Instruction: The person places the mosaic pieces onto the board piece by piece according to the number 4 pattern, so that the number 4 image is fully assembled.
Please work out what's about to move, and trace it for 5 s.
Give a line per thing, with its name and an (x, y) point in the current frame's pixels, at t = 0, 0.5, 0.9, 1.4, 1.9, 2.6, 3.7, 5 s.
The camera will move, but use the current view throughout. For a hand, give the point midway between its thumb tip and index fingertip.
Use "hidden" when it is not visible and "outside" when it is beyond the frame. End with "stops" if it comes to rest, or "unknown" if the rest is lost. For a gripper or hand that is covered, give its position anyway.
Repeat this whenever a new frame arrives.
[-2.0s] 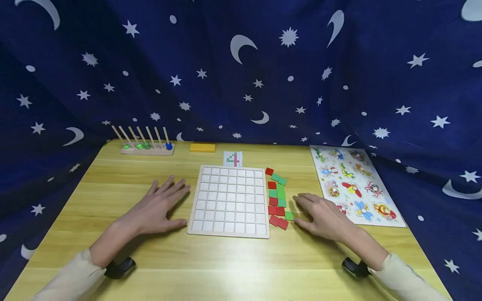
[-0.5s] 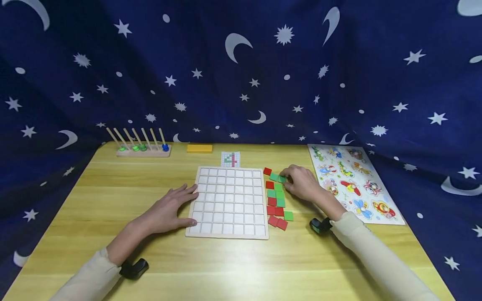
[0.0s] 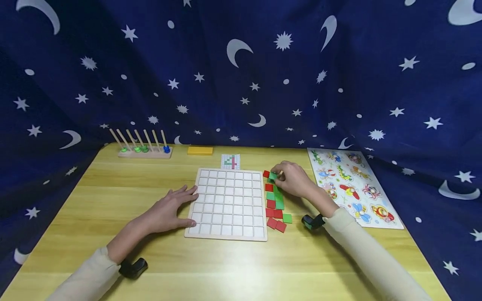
green square tile: (273, 176) (251, 171) (240, 172) stops
green square tile: (271, 181) (271, 181) (271, 181) (271, 181) (271, 181) (272, 179) (274, 178) (257, 170)
right hand: (280, 178) (256, 173) (245, 174) (243, 175) (278, 173) (276, 179) (279, 179) (261, 172)

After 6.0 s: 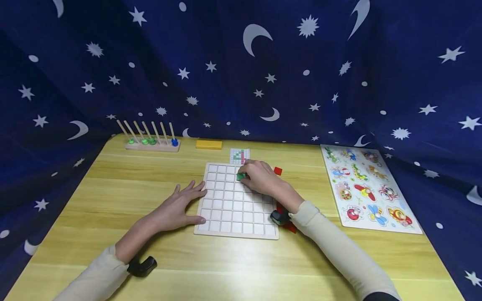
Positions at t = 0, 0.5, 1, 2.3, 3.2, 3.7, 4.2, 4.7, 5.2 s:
light green square tile: (289, 187) (289, 187) (289, 187) (289, 182) (246, 182) (232, 186) stops
right hand: (246, 180) (242, 178) (281, 169) (295, 185) (249, 185) (236, 188) (231, 192) (255, 188) (288, 191)

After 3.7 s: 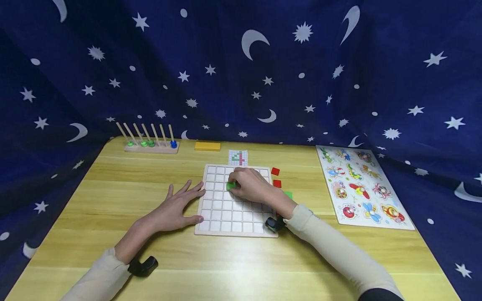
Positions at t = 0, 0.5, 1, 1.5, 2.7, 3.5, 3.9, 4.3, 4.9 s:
light green square tile: (288, 195) (288, 195) hidden hidden (286, 185) (248, 188) (236, 187) (225, 191) (218, 193)
right hand: (235, 188) (230, 192) (254, 187) (286, 190) (289, 189) (251, 190) (238, 190) (227, 195) (221, 199)

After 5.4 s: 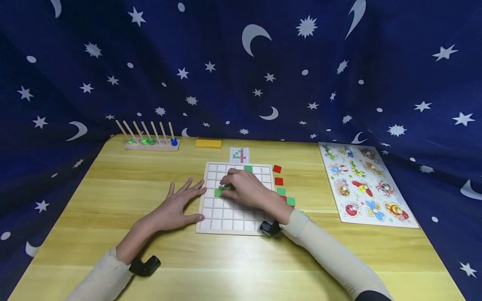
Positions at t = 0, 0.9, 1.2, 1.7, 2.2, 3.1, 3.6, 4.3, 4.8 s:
green square tile: (291, 201) (291, 201) (292, 200) (293, 195) (267, 195) (231, 201) (220, 201) stops
right hand: (225, 192) (291, 196) (297, 200) (296, 198) (270, 198) (235, 205) (221, 206) (231, 208) (267, 214)

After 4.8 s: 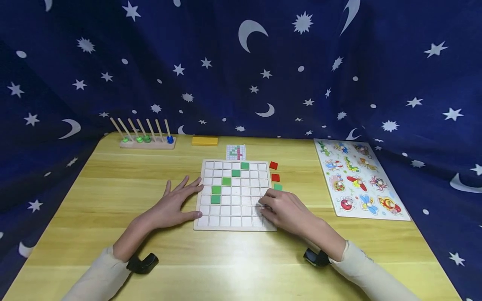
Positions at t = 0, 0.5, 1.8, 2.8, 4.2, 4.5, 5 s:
light green square tile: (296, 210) (296, 209) (268, 199) (228, 198) stops
right hand: (265, 210) (299, 212) (272, 203) (232, 205) (278, 188) (284, 185) (289, 188)

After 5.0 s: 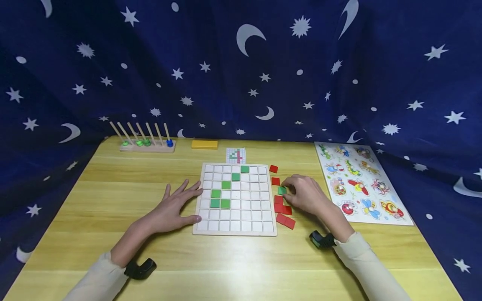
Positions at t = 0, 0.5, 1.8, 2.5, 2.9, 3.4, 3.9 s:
green square tile: (282, 191) (283, 188) (241, 203) (235, 204) stops
right hand: (289, 192) (289, 190) (247, 205) (240, 208) (258, 195) (282, 184) (278, 179)

